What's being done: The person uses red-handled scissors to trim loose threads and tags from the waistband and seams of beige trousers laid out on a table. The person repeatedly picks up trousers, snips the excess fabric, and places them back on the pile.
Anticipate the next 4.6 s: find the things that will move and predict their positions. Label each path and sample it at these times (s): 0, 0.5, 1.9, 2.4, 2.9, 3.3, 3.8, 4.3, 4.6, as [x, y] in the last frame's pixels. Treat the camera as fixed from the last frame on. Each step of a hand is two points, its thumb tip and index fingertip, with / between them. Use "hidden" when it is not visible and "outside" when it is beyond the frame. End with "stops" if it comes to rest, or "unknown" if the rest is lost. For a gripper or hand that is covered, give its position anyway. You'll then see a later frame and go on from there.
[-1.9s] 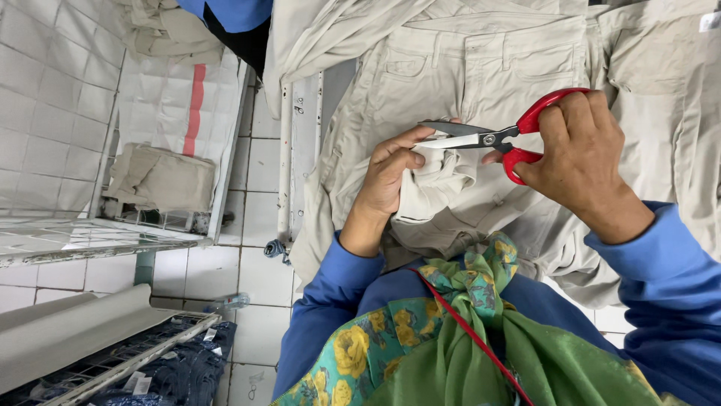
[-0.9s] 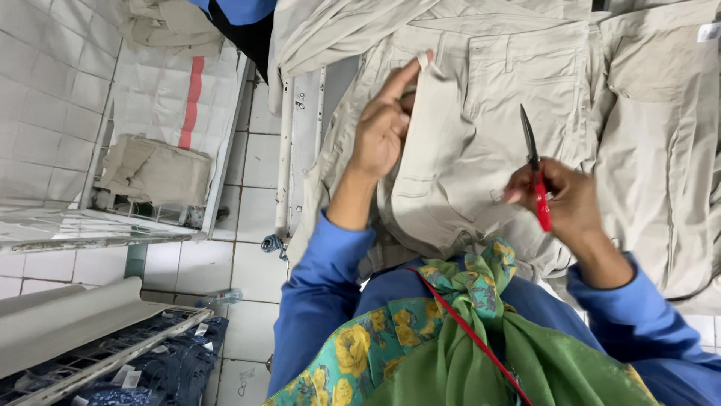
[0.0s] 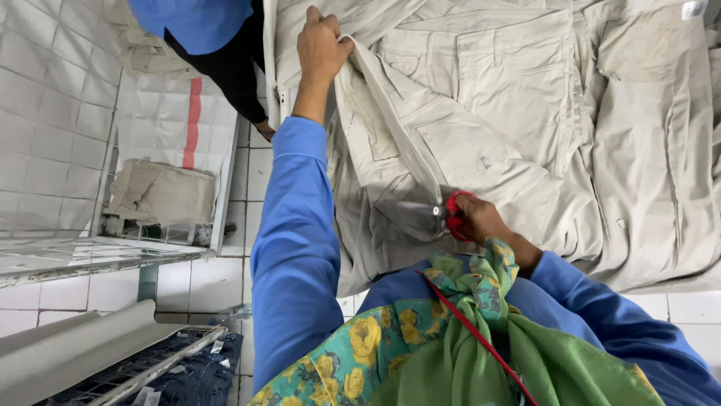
red-handled scissors: [444, 212] [687, 44] [479, 99] [508, 102] [519, 102] [553, 104] [547, 74] [524, 95] [535, 82]
beige trousers: [417, 164] [501, 84] [481, 164] stops
beige trousers: [501, 96] hidden outside outside outside [477, 29] [507, 37] outside outside
left hand: [342, 41]/[334, 39] [377, 24]/[384, 34] [453, 86]/[463, 73] [459, 96]/[465, 84] [465, 114]/[476, 94] [374, 77]/[387, 57] [479, 60]/[486, 51] [479, 95]/[493, 83] [488, 105]/[496, 91]
right hand: [461, 218]/[458, 217] [649, 77]/[668, 68] [451, 112]/[466, 108] [484, 106]/[506, 97] [502, 131]/[549, 96] [534, 119]/[573, 122] [520, 87]/[531, 87] [497, 105]/[509, 101] [495, 109]/[505, 100]

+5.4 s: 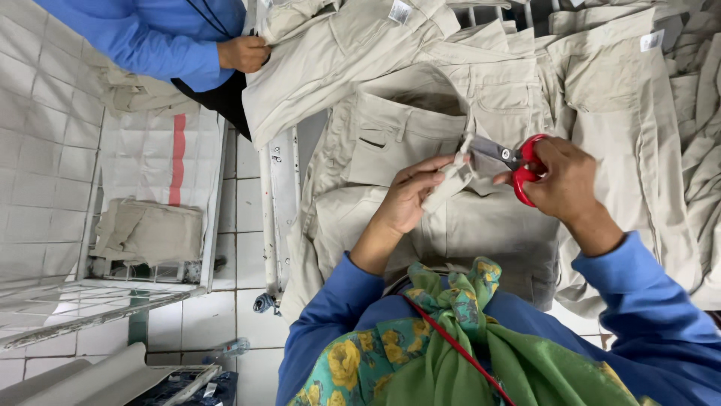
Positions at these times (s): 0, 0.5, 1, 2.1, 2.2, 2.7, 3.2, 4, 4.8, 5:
red-handled scissors: [513, 159] [477, 167] [487, 140] [490, 140] [491, 140] [504, 164] [488, 170] [435, 180] [485, 173] [477, 167]
beige trousers: [428, 152] [421, 150] [429, 163] [431, 179] [434, 182] [431, 177] [426, 185] [409, 196] [425, 214] [428, 213]
left hand: [441, 176]/[450, 162] [434, 167]/[433, 143] [435, 147]/[428, 143] [446, 177]/[449, 167] [443, 176]/[451, 163] [439, 182]/[445, 159] [442, 204]/[448, 180] [401, 173]/[394, 158] [423, 176]/[429, 156] [422, 187]/[424, 167]
right hand: [495, 174]/[530, 167] [462, 179]/[453, 176] [462, 158]/[472, 149] [456, 170]/[464, 160] [454, 170]/[461, 159] [489, 185]/[533, 149] [464, 191]/[478, 170] [414, 189]/[421, 174] [497, 175]/[497, 155] [487, 171]/[500, 152]

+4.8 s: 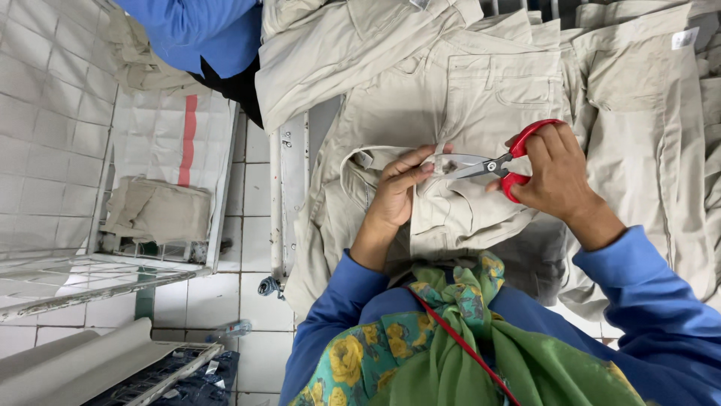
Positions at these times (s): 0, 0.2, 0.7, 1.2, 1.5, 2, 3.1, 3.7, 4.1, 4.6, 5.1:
red-handled scissors: [498, 165] [490, 158] [476, 149] [442, 152] [446, 166] [469, 139] [462, 150] [453, 170] [430, 180] [457, 154] [468, 159]
beige trousers: [434, 203] [436, 203] [435, 204] [424, 203] [422, 204] [437, 210] [433, 209] [422, 213] [420, 219] [431, 218] [435, 219]
left hand: [434, 164]/[441, 144] [432, 176]/[435, 156] [428, 184]/[434, 164] [395, 170]/[387, 153] [398, 178]/[393, 164] [429, 179]/[437, 168] [431, 201]/[429, 167] [388, 175]/[380, 163] [400, 170]/[394, 166] [418, 183]/[424, 167] [418, 188]/[417, 166]
right hand: [510, 168]/[512, 146] [500, 163]/[515, 143] [454, 171]/[458, 155] [412, 173]/[419, 159] [412, 183]/[419, 171] [435, 171]/[442, 161] [431, 187]/[441, 156] [411, 196]/[421, 182] [416, 188]/[425, 176] [436, 173]/[441, 158] [460, 178]/[498, 143]

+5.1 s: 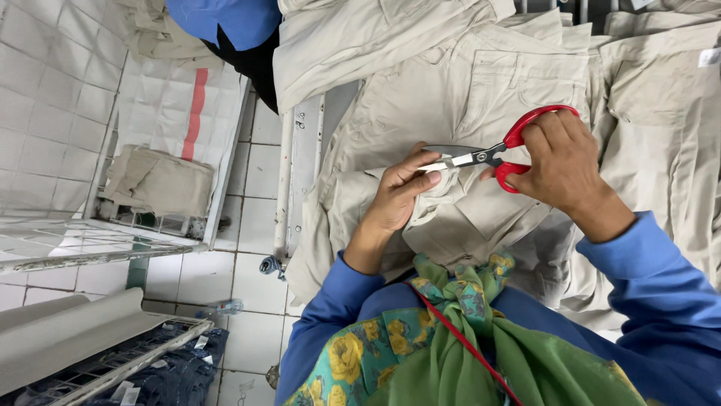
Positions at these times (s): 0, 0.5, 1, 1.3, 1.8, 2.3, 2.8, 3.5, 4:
red-handled scissors: [491, 155] [499, 158] [461, 240] [612, 139] [598, 207] [514, 73] [499, 100] [525, 135] [516, 155]
beige trousers: [445, 214] [450, 213] [434, 176] [472, 128] [459, 220] stops
beige trousers: [467, 107] [467, 107] [467, 107] [467, 107] [467, 107] [483, 86] [532, 31] [516, 139] [521, 125]
left hand: [437, 179]/[438, 156] [441, 178]/[454, 155] [391, 106]/[395, 72] [382, 75]/[390, 73] [407, 213]/[423, 206] [445, 51]/[461, 39] [450, 108]/[459, 99] [462, 171]/[473, 160] [443, 165]/[456, 134]
right hand: [481, 173]/[524, 141] [492, 161]/[536, 152] [477, 249]/[475, 241] [566, 159]/[586, 150] [573, 234]/[580, 226] [482, 99]/[493, 91] [457, 118]/[474, 113] [476, 168]/[486, 160] [523, 162]/[546, 144]

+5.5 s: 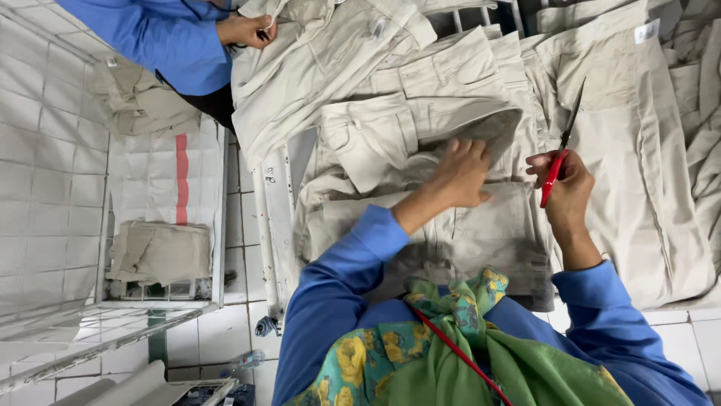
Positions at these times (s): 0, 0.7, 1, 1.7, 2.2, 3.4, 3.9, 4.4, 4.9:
red-handled scissors: [561, 150] [449, 167] [465, 173] [490, 172] [498, 159] [468, 175] [488, 186] [480, 183] [430, 204]
beige trousers: [422, 144] [411, 159] [403, 166] [413, 170] [406, 170] [396, 187] [392, 192] [382, 197] [386, 210]
left hand: [480, 177]/[483, 142] [423, 167]/[428, 156] [423, 180]/[433, 173] [434, 184]/[440, 168] [372, 195]/[374, 182] [434, 203]/[440, 198] [423, 205]/[427, 179] [429, 228]/[432, 202] [378, 187]/[373, 171]
right hand: [538, 165]/[537, 161] [434, 181]/[445, 173] [445, 190]/[451, 181] [475, 198]/[513, 160] [482, 176]/[496, 173] [446, 192]/[453, 187] [471, 208]/[509, 172] [462, 201]/[486, 191] [405, 217]/[413, 207]

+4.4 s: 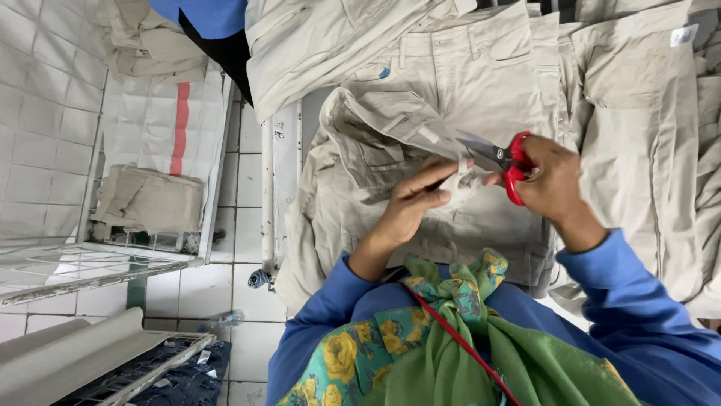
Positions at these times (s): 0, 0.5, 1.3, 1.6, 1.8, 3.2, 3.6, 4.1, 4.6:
red-handled scissors: [505, 159] [450, 174] [473, 120] [495, 146] [485, 145] [441, 163] [464, 144] [468, 151] [430, 147]
beige trousers: [411, 152] [409, 171] [421, 180] [422, 178] [425, 180] [407, 195] [417, 191] [418, 196] [401, 195]
left hand: [448, 195]/[456, 169] [398, 152]/[394, 135] [428, 161]/[433, 145] [422, 156]/[430, 129] [428, 173]/[434, 144] [410, 154]/[415, 150] [418, 169]/[424, 147] [417, 177]/[417, 153] [405, 192]/[405, 167]
right hand: [484, 175]/[509, 168] [423, 183]/[431, 175] [440, 151]/[445, 140] [489, 157]/[502, 130] [505, 152]/[510, 131] [431, 168]/[442, 160] [440, 162]/[449, 144] [468, 152]/[499, 135] [408, 172]/[409, 150]

